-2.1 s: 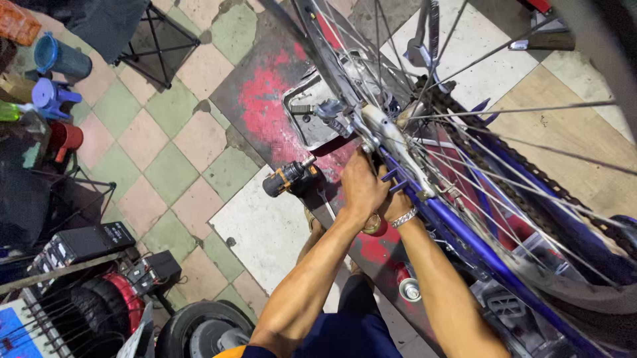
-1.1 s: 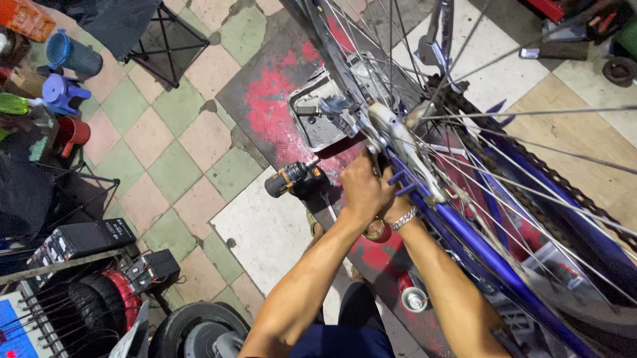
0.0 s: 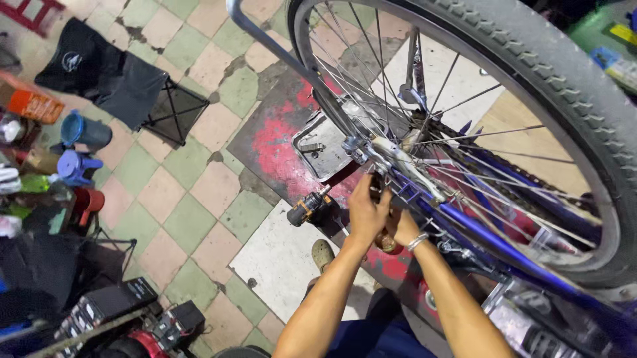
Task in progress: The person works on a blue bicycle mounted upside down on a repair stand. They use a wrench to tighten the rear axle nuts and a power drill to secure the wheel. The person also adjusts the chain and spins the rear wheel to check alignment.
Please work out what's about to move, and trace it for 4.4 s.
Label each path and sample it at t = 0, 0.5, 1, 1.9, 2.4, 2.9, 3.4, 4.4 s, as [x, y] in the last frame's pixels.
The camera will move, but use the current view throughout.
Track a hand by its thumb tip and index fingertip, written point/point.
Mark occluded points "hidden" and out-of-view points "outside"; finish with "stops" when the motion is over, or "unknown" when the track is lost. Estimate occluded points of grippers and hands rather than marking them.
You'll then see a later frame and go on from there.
metal ring wrench: [376, 191] [297, 216] [189, 133] outside outside outside [449, 55] [448, 120]
left hand: [387, 186]/[377, 175] [284, 204]/[286, 193] [191, 117]/[195, 120] outside outside outside [473, 63]/[473, 73] [477, 115]/[472, 129]
right hand: [381, 211]/[378, 203] [302, 237]/[311, 238] [179, 155]/[185, 159] outside outside outside [436, 35]/[423, 40] [446, 121]/[426, 121]

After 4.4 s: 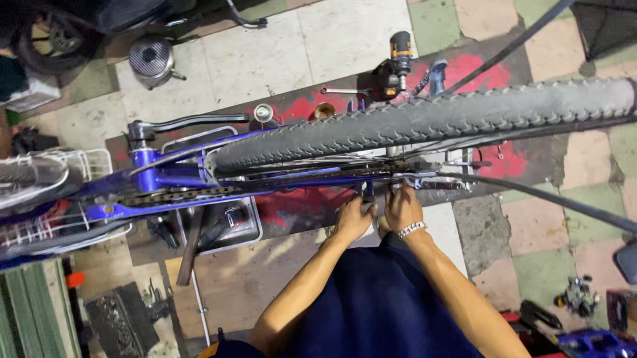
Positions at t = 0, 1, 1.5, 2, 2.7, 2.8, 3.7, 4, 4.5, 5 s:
metal ring wrench: [388, 197] [383, 190] [343, 199] [341, 208] [380, 209] [382, 210] [391, 200] [413, 190] [413, 189] [367, 192]
left hand: [376, 208]/[368, 199] [337, 208]/[341, 192] [334, 181]/[335, 162] [333, 184]/[333, 171] [339, 186]/[334, 181] [342, 187]/[337, 183] [345, 181]/[335, 180] stops
right hand: [388, 193]/[401, 182] [383, 187]/[391, 184] [327, 202]/[326, 210] [305, 214]/[309, 221] [398, 192]/[385, 193] [396, 193]/[385, 193] [390, 199]/[398, 195] [408, 193]/[413, 184] [410, 184]/[418, 178] [357, 193]/[383, 187]

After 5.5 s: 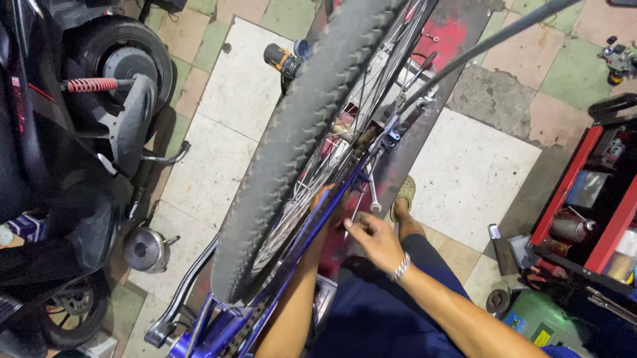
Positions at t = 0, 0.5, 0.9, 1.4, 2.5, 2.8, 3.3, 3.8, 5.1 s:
metal ring wrench: [355, 211] [383, 182] [411, 153] [412, 139] [357, 219] [357, 206] [411, 148] [407, 124] [357, 201]
right hand: [348, 221]/[350, 221] [385, 187]/[385, 184] [405, 173]/[423, 151] [408, 145]/[417, 133] [365, 203]/[360, 223] [373, 188]/[364, 204] [408, 153]/[421, 148] [401, 131]/[401, 113] [369, 185]/[359, 204]

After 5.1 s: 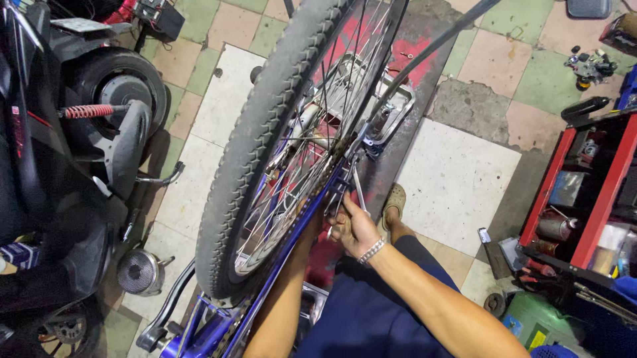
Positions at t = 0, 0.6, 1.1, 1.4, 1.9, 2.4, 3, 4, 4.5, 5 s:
metal ring wrench: [338, 207] [381, 168] [385, 132] [383, 123] [364, 166] [342, 203] [361, 181] [375, 149] [363, 152] [357, 155]
left hand: [322, 202]/[321, 207] [327, 197]/[325, 207] [326, 197]/[327, 197] [326, 200]/[324, 206] [326, 200]/[325, 205] [326, 196]/[325, 202] [324, 196]/[324, 203] [328, 191]/[326, 189] [328, 199]/[322, 204] [381, 207]/[376, 211]
right hand: [349, 191]/[340, 210] [380, 171]/[390, 169] [378, 143]/[384, 126] [378, 137]/[379, 116] [363, 160]/[362, 158] [350, 192]/[337, 212] [370, 186]/[363, 202] [376, 151]/[379, 147] [365, 165]/[351, 164] [362, 167]/[354, 164]

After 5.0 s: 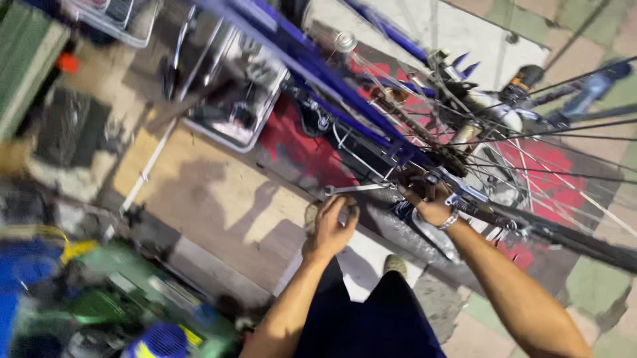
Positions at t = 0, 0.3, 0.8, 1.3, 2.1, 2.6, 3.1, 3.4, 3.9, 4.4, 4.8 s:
metal ring wrench: [416, 189] [418, 179] [428, 188] [421, 195] [425, 188] [423, 180] [424, 186] [440, 205] [433, 194] [428, 191] [431, 182]
left hand: [356, 209]/[352, 202] [381, 242]/[376, 234] [436, 202]/[414, 179] [434, 195]/[418, 183] [431, 205]/[436, 187] [433, 211]/[430, 186] [428, 204]/[430, 194] [433, 200]/[427, 187] [437, 197]/[424, 182] [435, 210]/[412, 172] [435, 200]/[425, 180]
right hand: [402, 193]/[405, 185] [402, 164]/[403, 175] [415, 179]/[405, 174] [406, 200]/[401, 188] [412, 202]/[410, 188] [406, 196]/[402, 183] [413, 202]/[411, 194] [437, 220]/[428, 210] [418, 205]/[414, 191] [420, 204]/[410, 186] [419, 186]/[407, 185]

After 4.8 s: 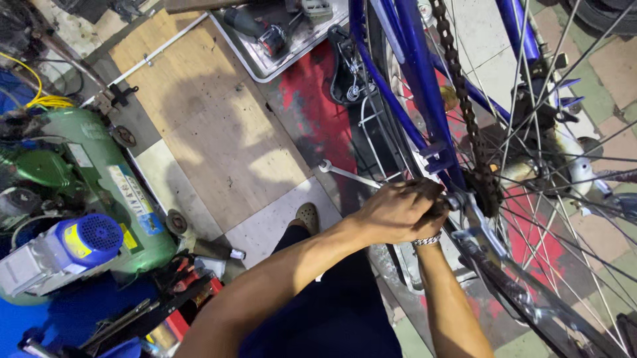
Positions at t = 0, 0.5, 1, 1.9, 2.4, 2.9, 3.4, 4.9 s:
metal ring wrench: [438, 199] [432, 206] [422, 208] [431, 204] [437, 190] [445, 179] [429, 174] [437, 174]
left hand: [437, 221]/[438, 195] [439, 214]/[438, 185] [440, 218]/[434, 194] [443, 233]/[421, 181] [440, 215]/[426, 191] [447, 198]/[437, 202] [391, 222]/[381, 198] [425, 188]/[418, 182]
right hand: [420, 197]/[408, 190] [404, 200]/[403, 190] [388, 220]/[389, 204] [409, 212]/[415, 186] [434, 190]/[416, 179] [436, 170]/[425, 170] [410, 178]/[413, 173] [420, 156]/[424, 181]

